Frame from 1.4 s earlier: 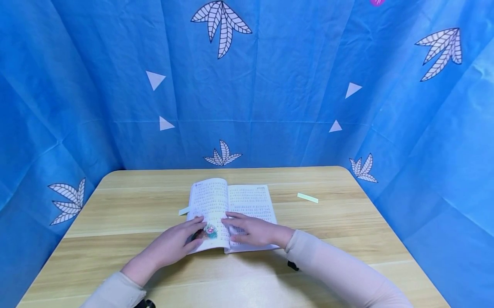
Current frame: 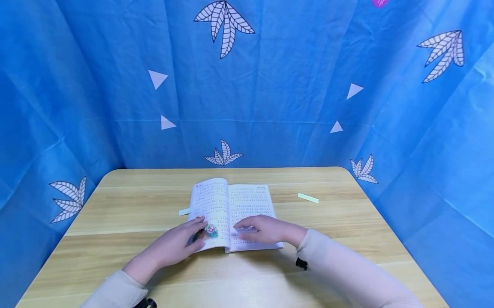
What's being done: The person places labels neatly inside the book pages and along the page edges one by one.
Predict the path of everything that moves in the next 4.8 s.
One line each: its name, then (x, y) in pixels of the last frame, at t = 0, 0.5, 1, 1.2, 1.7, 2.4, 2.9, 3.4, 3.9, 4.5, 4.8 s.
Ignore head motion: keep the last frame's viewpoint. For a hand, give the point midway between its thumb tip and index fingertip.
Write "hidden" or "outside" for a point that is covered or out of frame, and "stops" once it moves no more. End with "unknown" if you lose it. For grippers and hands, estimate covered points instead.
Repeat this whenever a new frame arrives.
right hand: (234, 232) (248, 227) (261, 219) (268, 217) (280, 206) (291, 192) (296, 187) (301, 186) (302, 192) (304, 198) (305, 199)

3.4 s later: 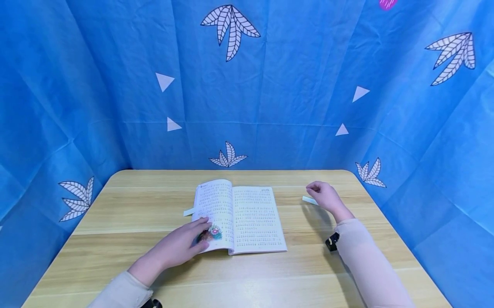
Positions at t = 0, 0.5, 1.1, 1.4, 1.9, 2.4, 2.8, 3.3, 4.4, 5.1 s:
right hand: (305, 189) (307, 196) (309, 201) (310, 202) (309, 203) (308, 203) (308, 204) (307, 204) (307, 205) (305, 208)

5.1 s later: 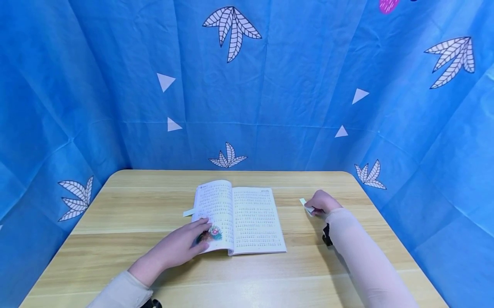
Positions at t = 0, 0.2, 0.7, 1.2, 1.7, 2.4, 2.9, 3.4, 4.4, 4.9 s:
right hand: (305, 210) (305, 209) (302, 207) (301, 208) (302, 206) (299, 203) stops

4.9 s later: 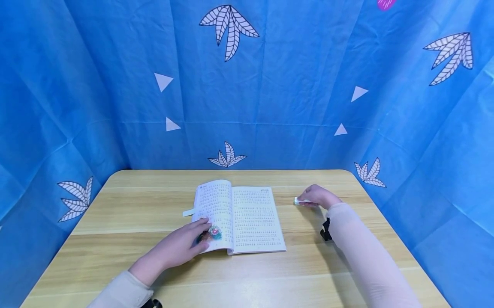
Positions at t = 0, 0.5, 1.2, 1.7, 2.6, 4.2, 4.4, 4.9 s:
pale green sticky label: (300, 201) (299, 201) (293, 201) (288, 201) (277, 201) (272, 205) stops
right hand: (296, 202) (296, 201) (291, 202) (285, 201) (276, 202) (268, 207) stops

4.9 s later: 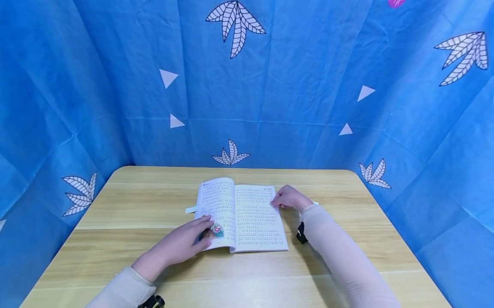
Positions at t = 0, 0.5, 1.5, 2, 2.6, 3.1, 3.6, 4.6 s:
right hand: (271, 206) (271, 206) (270, 203) (272, 205) (275, 204) (279, 203) (284, 201) (292, 203)

